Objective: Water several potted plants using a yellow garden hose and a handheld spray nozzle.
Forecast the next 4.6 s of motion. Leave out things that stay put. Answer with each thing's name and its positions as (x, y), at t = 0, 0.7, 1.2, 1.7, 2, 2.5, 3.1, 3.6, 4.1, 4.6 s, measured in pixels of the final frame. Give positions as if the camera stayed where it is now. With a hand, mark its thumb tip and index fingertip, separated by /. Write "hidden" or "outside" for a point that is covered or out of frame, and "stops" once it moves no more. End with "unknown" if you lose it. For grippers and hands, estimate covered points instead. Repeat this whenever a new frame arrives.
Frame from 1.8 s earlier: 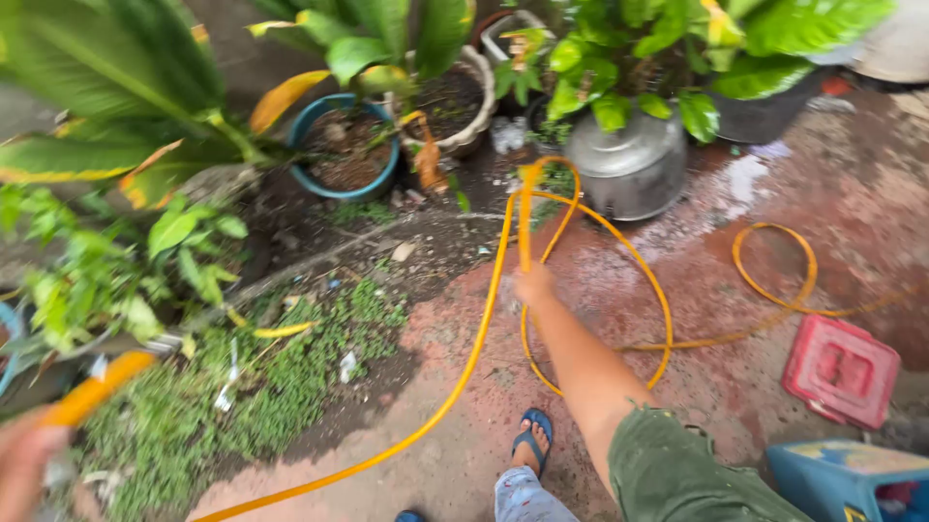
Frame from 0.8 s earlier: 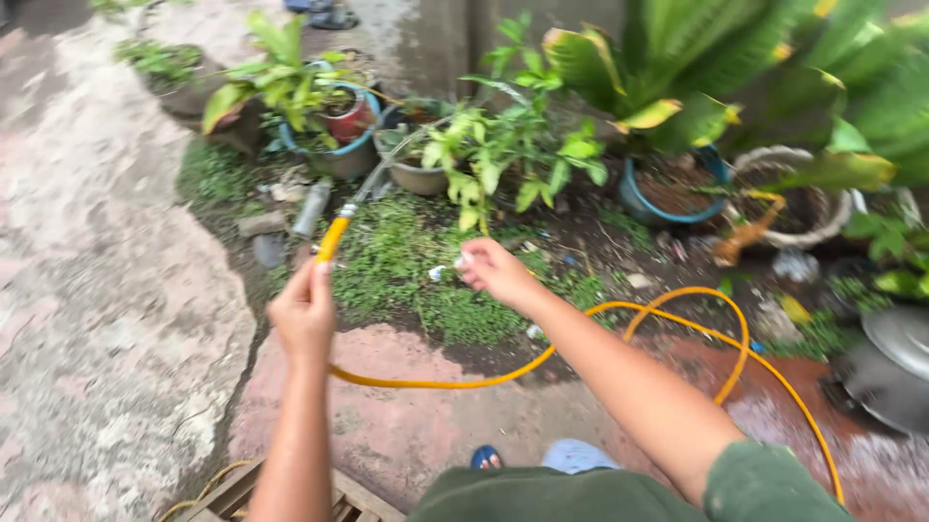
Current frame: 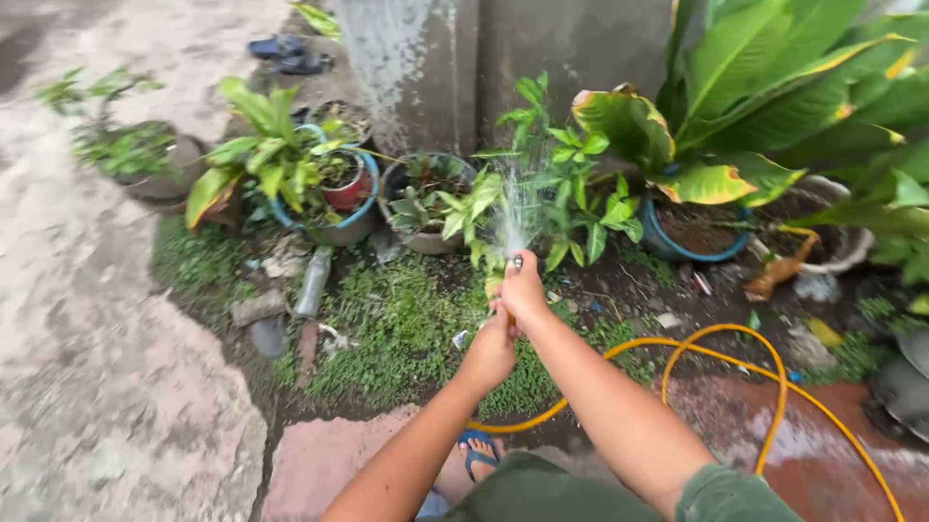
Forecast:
yellow garden hose with metal nozzle: (530, 423) (537, 378) (520, 386) (543, 377) (576, 381) (592, 417) (620, 414) (626, 400) (624, 399) (610, 408)
left hand: (508, 334)/(506, 299) (478, 278)/(485, 274) (505, 237)/(513, 233) (523, 221)/(530, 215) (517, 228)/(522, 228) (478, 237)/(486, 235) (488, 251)/(497, 251) stops
right hand: (508, 266)/(513, 256) (547, 272)/(556, 260) (519, 275)/(524, 262) (527, 263)/(531, 253) (571, 274)/(575, 264) (602, 305)/(606, 300) (643, 308)/(656, 300) (656, 290)/(667, 282) (649, 282)/(660, 274) (624, 286)/(631, 275)

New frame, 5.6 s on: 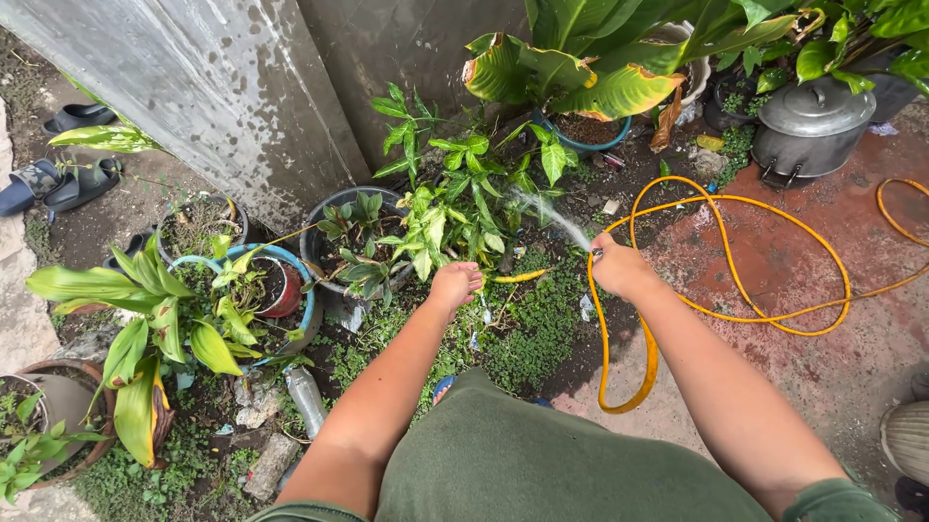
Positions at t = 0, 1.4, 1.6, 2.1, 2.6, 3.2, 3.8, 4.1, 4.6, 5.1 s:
yellow garden hose with metal nozzle: (652, 362) (629, 368) (632, 368) (618, 413) (614, 424) (609, 401) (573, 307) (575, 296) (587, 276) (600, 305)
left hand: (472, 271)/(478, 264) (484, 270)/(492, 265) (487, 270)/(494, 265) (489, 260)/(491, 252) (475, 260)/(476, 251) (472, 279)/(473, 279) (481, 252)/(484, 239) (458, 194)/(444, 173) (456, 182)/(449, 176) (469, 230)/(474, 225)
right hand: (602, 264)/(596, 248) (583, 260)/(581, 247) (585, 262)/(583, 248) (553, 294)/(548, 279) (553, 310)/(548, 293) (579, 323)/(573, 308) (585, 385)/(577, 367) (593, 371)/(581, 354) (592, 354)/(578, 335) (619, 296)/(610, 276)

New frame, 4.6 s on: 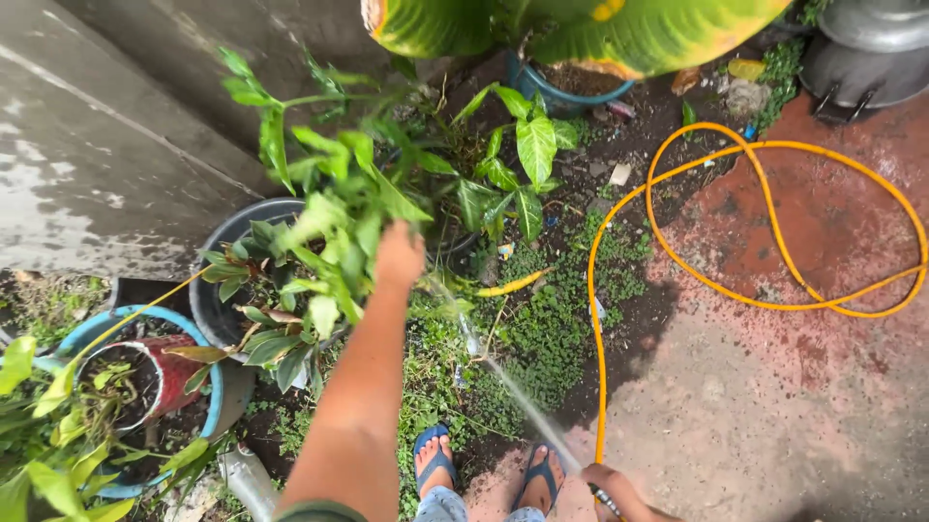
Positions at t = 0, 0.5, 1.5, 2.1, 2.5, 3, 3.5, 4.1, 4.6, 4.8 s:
yellow garden hose with metal nozzle: (601, 377) (607, 504) outside outside outside outside outside outside outside outside
left hand: (419, 236)/(410, 226) (429, 314)/(440, 302) (345, 428)/(362, 402) (226, 425)/(241, 404) (74, 486)/(99, 445) outside outside outside stops
right hand: (608, 505)/(585, 477) (640, 493)/(626, 448) outside/(428, 484) outside outside outside outside outside outside outside

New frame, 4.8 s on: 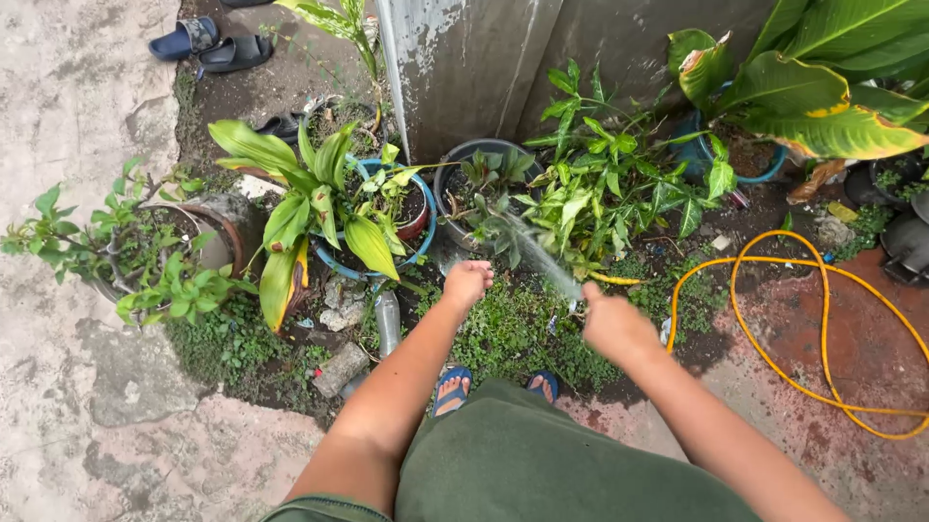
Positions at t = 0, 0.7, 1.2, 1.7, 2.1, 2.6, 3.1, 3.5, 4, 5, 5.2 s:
yellow garden hose with metal nozzle: (674, 316) (670, 304) (664, 289) (641, 381) (659, 410) (679, 402) (679, 397) (683, 408) (675, 403) (680, 417) (676, 405)
left hand: (485, 272)/(491, 265) (497, 254)/(500, 252) (508, 239)/(510, 232) (496, 262)/(499, 254) (485, 271)/(488, 264) (505, 272)/(509, 266) (506, 277)/(510, 270) (506, 275)/(512, 269) (508, 274)/(512, 267) (510, 275)/(517, 268) (541, 295)/(549, 288)
right hand: (599, 319)/(589, 298) (593, 301)/(579, 279) (589, 287)/(582, 271) (596, 291)/(591, 273) (616, 309)/(610, 290) (650, 278)/(646, 261) (655, 270)/(653, 253) (639, 285)/(634, 269) (630, 287)/(626, 270) (632, 299)/(629, 282) (642, 286)/(641, 268)

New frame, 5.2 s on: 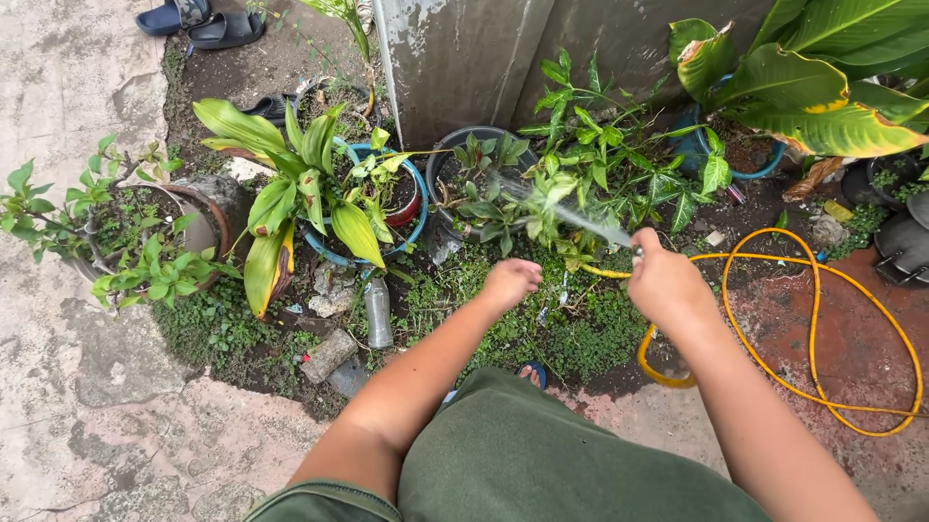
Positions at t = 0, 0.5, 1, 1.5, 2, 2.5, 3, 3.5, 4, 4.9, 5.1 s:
yellow garden hose with metal nozzle: (668, 381) (678, 363) (644, 323) (645, 310) (491, 304) (453, 331) (451, 333) (459, 340) (453, 348) (406, 364) (412, 367)
left hand: (534, 277)/(543, 270) (673, 372)/(687, 342) (649, 351)/(656, 328) (564, 375)/(556, 367) (398, 359)/(394, 351) (359, 388)/(356, 380) (356, 388)/(353, 376) (364, 387)/(360, 375) (350, 393)/(348, 381) (322, 435)/(318, 422) (327, 434)/(323, 424)
right hand: (638, 265)/(637, 247) (625, 243)/(624, 220) (590, 194)/(584, 172) (662, 145)/(655, 132) (553, 223)/(553, 225) (497, 239)/(497, 235) (502, 246)/(502, 250) (536, 260)/(533, 262) (510, 255)/(512, 257) (445, 253)/(442, 249) (444, 252)/(439, 246)

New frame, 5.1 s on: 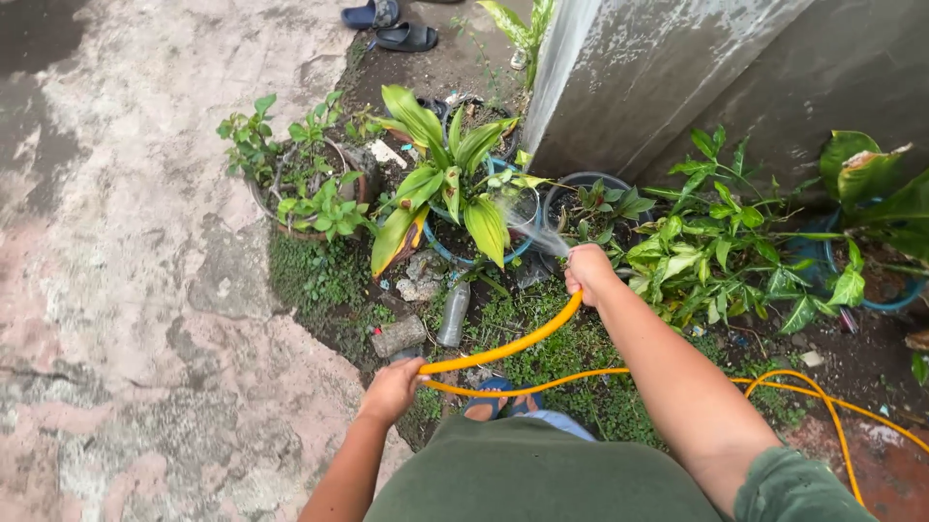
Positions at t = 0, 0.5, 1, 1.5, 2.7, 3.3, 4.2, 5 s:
yellow garden hose with metal nozzle: (515, 345) (520, 330) (554, 307) (526, 273) (439, 278) (427, 273) (413, 259) (422, 231)
left hand: (427, 375)/(424, 365) (437, 379)/(431, 372) (475, 351)/(470, 341) (422, 200)/(420, 192) (444, 163)/(437, 163) (438, 153)/(436, 156) (437, 109)/(440, 122) (450, 154)/(450, 146)
right hand: (574, 255)/(572, 248) (562, 229)/(558, 226) (571, 195)/(568, 194) (536, 168)/(542, 160) (470, 203)/(480, 192) (440, 205)/(450, 195) (429, 196)/(439, 186) (440, 215)/(449, 209)

